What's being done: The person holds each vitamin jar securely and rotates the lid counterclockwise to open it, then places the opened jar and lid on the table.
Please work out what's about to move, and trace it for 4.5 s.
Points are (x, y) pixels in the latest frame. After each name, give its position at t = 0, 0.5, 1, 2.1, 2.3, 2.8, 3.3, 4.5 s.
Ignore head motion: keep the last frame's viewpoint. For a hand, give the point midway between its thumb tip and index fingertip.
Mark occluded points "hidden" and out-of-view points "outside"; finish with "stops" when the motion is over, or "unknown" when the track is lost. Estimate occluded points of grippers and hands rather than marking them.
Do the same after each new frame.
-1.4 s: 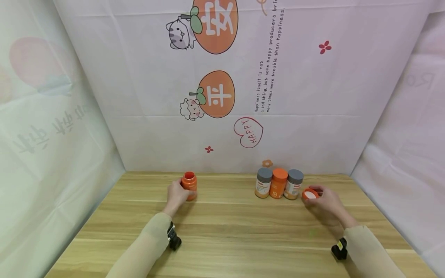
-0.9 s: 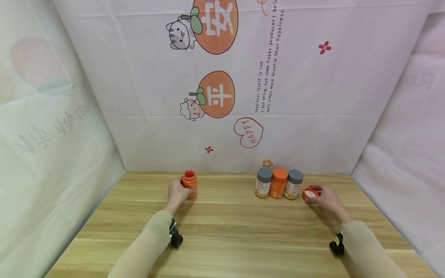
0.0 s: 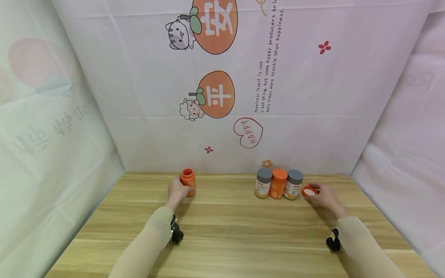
left hand: (195, 184) (193, 184) (193, 183) (191, 186) (190, 187) (190, 192) (198, 194) (224, 188)
right hand: (312, 190) (312, 191) (313, 191) (316, 193) (319, 195) (323, 198) (323, 202) unknown

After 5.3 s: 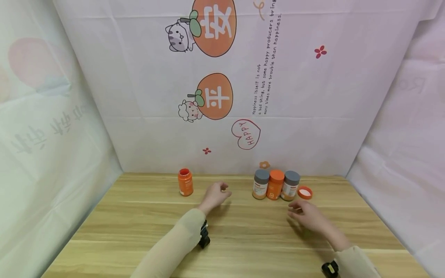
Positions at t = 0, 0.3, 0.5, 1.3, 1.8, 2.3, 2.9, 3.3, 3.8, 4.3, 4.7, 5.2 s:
white-labeled vitamin jar with gray lid: (260, 185) (260, 185) (260, 185) (260, 185) (261, 185) (261, 185) (259, 187) (252, 188) (248, 188) (245, 189) (242, 189) (238, 191)
left hand: (234, 189) (238, 188) (241, 189) (256, 188) (263, 186) (266, 185) (264, 190) (257, 189) (254, 191) (250, 191) (247, 191) (244, 194)
right hand: (292, 209) (290, 209) (289, 209) (289, 210) (287, 209) (287, 210) (288, 209) (292, 209) (292, 210) (290, 209) (288, 208) (284, 206)

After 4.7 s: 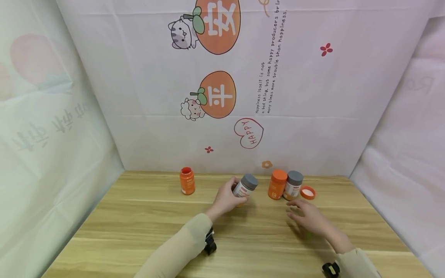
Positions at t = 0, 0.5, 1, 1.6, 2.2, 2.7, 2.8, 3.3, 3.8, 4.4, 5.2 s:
white-labeled vitamin jar with gray lid: (244, 189) (241, 190) (239, 193) (238, 195) (240, 198) (242, 200) (242, 200) (245, 204) (245, 207) (244, 209) (244, 212)
left hand: (250, 191) (247, 194) (243, 197) (241, 200) (243, 202) (246, 204) (247, 205) (249, 209) (250, 211) (249, 214) (250, 217)
right hand: (291, 208) (287, 207) (281, 205) (274, 202) (268, 197) (264, 194) (264, 193) (261, 192) (256, 193) (252, 199) (254, 203)

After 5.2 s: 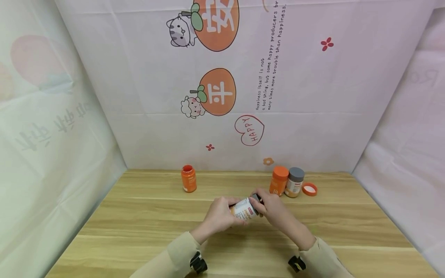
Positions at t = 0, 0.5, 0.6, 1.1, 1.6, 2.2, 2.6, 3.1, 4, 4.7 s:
left hand: (251, 214) (251, 215) (251, 215) (251, 217) (251, 216) (251, 217) (251, 217) (251, 218) (252, 223) (249, 222)

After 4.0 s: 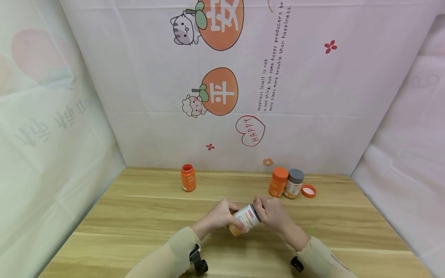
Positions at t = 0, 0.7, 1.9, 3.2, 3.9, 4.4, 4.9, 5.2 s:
white-labeled vitamin jar with gray lid: (246, 219) (243, 216) (243, 209) (242, 211) stops
left hand: (252, 224) (249, 222) (247, 213) (248, 216) stops
right hand: (261, 205) (255, 204) (252, 198) (254, 201) (255, 205) (257, 209) (258, 203) (256, 199)

